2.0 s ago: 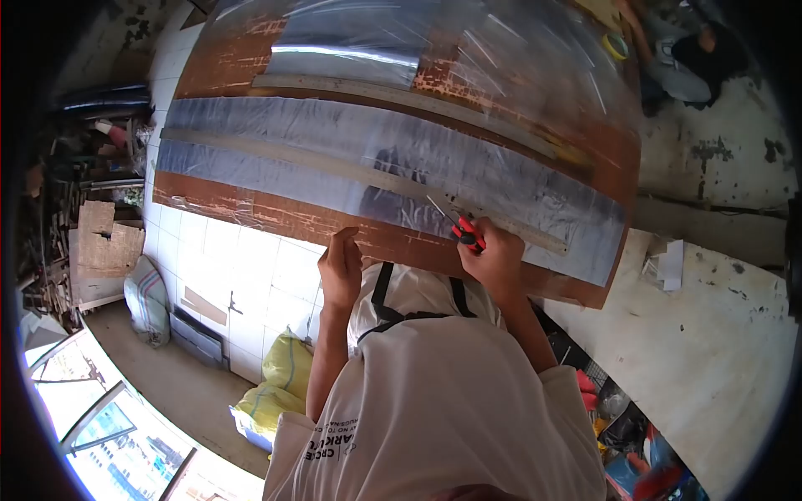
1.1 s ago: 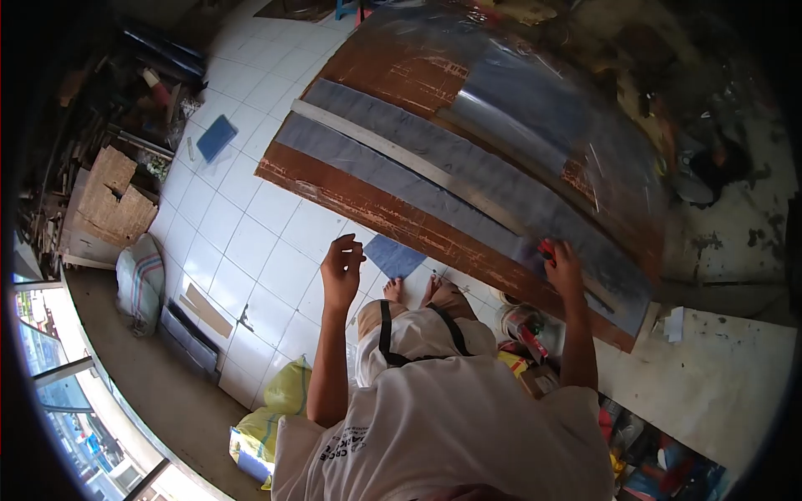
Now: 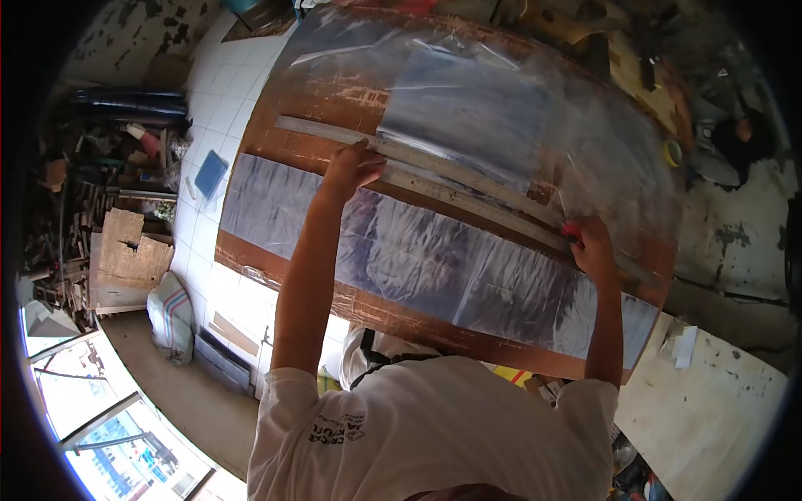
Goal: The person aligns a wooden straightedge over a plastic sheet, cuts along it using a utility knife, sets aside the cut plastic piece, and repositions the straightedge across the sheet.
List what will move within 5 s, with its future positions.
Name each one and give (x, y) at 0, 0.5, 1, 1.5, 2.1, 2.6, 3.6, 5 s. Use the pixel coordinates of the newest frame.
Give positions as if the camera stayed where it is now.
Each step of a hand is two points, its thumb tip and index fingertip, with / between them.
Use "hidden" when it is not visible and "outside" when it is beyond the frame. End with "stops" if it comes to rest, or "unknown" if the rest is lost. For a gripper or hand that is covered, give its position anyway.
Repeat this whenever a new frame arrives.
red utility knife: (570, 230) (524, 258) (422, 278) stops
left hand: (364, 141)/(371, 147) (343, 155)/(343, 152) (347, 181)/(345, 172) (344, 186)/(339, 185) (354, 179)/(355, 157) (358, 173)/(360, 157) (353, 199)/(356, 145) (344, 202)/(354, 173)
right hand: (577, 241)/(570, 222) (521, 267)/(525, 244) (445, 261)/(460, 241) (477, 246)/(493, 230) (481, 229)/(487, 217) (485, 222)/(490, 209) (424, 209)/(433, 190) (425, 192)/(432, 192)

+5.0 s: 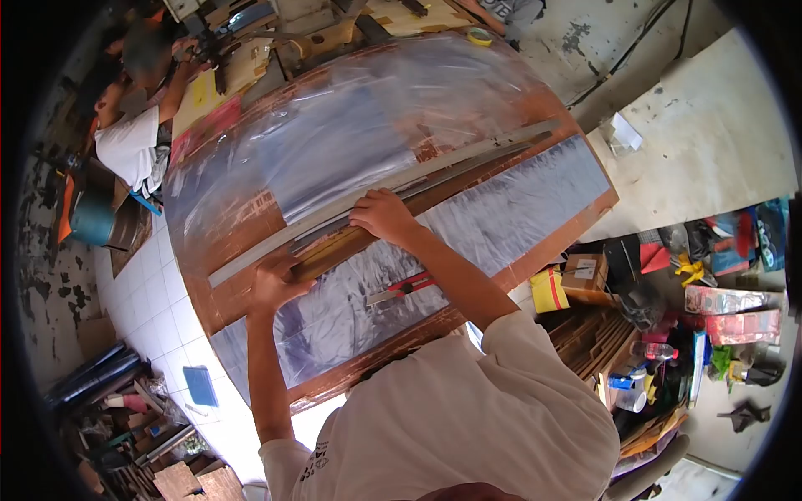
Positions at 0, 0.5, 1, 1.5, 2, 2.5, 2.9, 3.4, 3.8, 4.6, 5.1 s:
brown wooden straightedge: (432, 195) (397, 215) (389, 214) (370, 221) (349, 233) (380, 272) (428, 320) (456, 386) (461, 431) (494, 360) (508, 319)
left hand: (309, 285)/(296, 259) (305, 281)/(292, 260) (302, 276)/(296, 266) (287, 277)/(281, 275) (236, 275)/(232, 274) (224, 264)/(240, 264) (315, 237)/(335, 230) (357, 259)/(379, 258) (387, 320)/(394, 310) (409, 250)/(417, 245) (421, 240)/(424, 228)
right hand: (353, 224)/(357, 220) (410, 224)/(407, 209) (420, 207)/(409, 200) (414, 210)/(403, 206) (373, 210)/(372, 205) (405, 257)/(397, 251) (458, 323)/(450, 315) (465, 417)/(482, 385) (474, 456)/(487, 436) (513, 400)/(525, 370) (540, 362)/(546, 327)

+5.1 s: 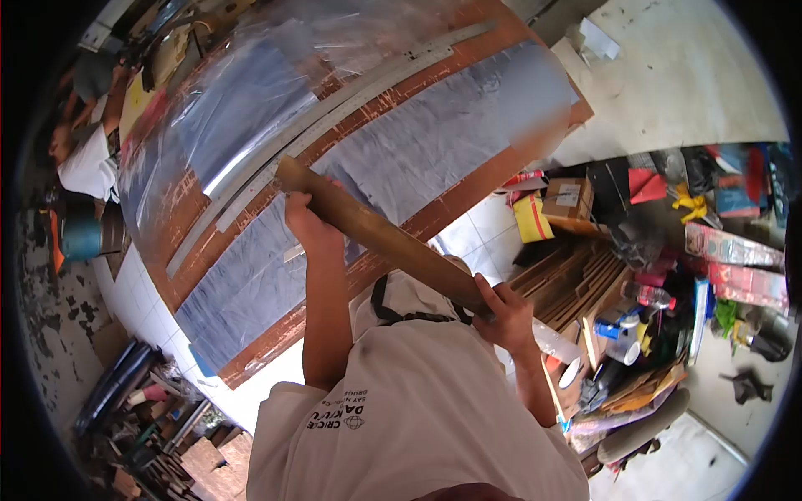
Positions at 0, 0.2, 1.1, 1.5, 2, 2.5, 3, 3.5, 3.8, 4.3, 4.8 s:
red utility knife: (331, 228) (331, 228) (331, 228) (331, 228) (331, 228) (306, 238) (300, 235) (321, 270) (398, 283) (499, 257) (503, 217)
brown wooden straightedge: (426, 266) (437, 238) (444, 159) (461, 170) (532, 193) (507, 186) (443, 123) (420, 110) (430, 118) (473, 139) (442, 95)
long bluish plastic sheet strip: (370, 175) (370, 175) (342, 202) (352, 199) (353, 184) (357, 178) stops
left hand: (302, 188)/(311, 174) (303, 195)/(305, 184) (245, 278)/(224, 276) (243, 284)/(222, 285) (234, 282)/(213, 285) (304, 253)/(294, 230) (294, 250)/(287, 232) (314, 287)/(306, 269) (378, 289)/(380, 269) (498, 263)/(517, 254) (446, 191)/(423, 152)
right hand: (480, 316)/(476, 275) (487, 304)/(489, 256) (469, 254)/(483, 202) (479, 263)/(501, 215) (521, 270)/(548, 234) (508, 254)/(529, 213) (450, 152)/(460, 117) (418, 137)/(435, 107) (412, 158)/(420, 126) (498, 276)/(489, 265) (504, 223)/(516, 186)

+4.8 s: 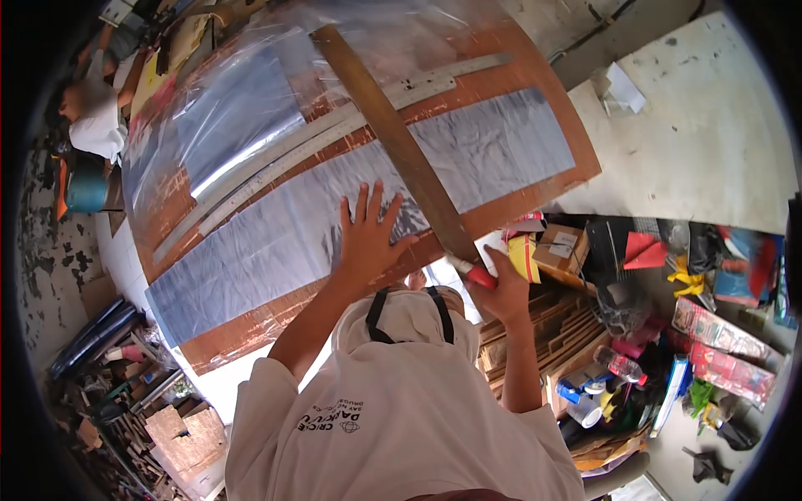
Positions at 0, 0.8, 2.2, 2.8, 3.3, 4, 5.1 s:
red utility knife: (474, 272) (462, 273) (486, 284) (483, 280) stops
brown wooden straightedge: (405, 153) (405, 138) (429, 130) (437, 131) (446, 139) stops
left hand: (415, 240)/(397, 196) (407, 204)/(387, 165) (441, 170)/(422, 137) stops
right hand: (468, 282)/(489, 247) (463, 279)/(477, 236) (478, 296)/(493, 256) (476, 290)/(493, 253) stops

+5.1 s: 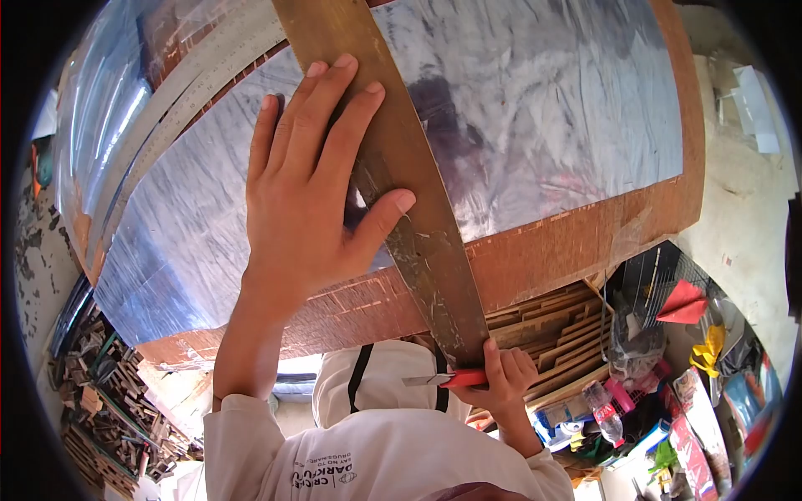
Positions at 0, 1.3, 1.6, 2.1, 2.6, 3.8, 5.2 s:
red utility knife: (461, 378) (542, 369) (513, 245) (444, 185) (451, 200) (451, 258) (441, 208)
brown wooden straightedge: (395, 153) (405, 175) (399, 154) (390, 144) (392, 152) hidden (394, 169)
left hand: (407, 188)/(372, 90) (428, 280)/(371, 91) stops
right hand: (449, 369)/(493, 333) (512, 372)/(536, 343) (505, 281)/(547, 209) (469, 294)/(460, 191) (474, 291)/(475, 191) (486, 336)/(468, 266) (474, 288)/(456, 187)

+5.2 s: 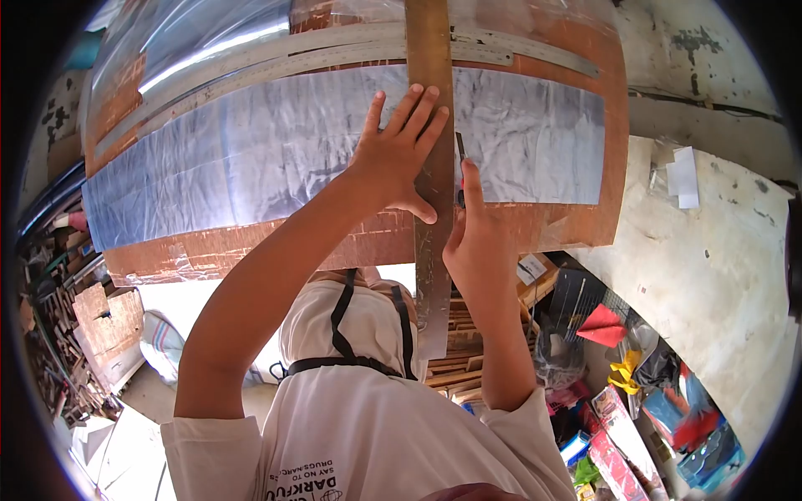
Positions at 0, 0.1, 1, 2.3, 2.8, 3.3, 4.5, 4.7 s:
red utility knife: (461, 169) (464, 167) (456, 159) (466, 175) (458, 160) (455, 235) (459, 167) (457, 156)
right hand: (464, 216)/(472, 160) (461, 228)/(473, 163) (462, 217)/(465, 159) (463, 211)/(474, 159) (460, 215)/(466, 164) (457, 281)/(466, 230) (462, 213)/(467, 160) (456, 216)/(465, 163)

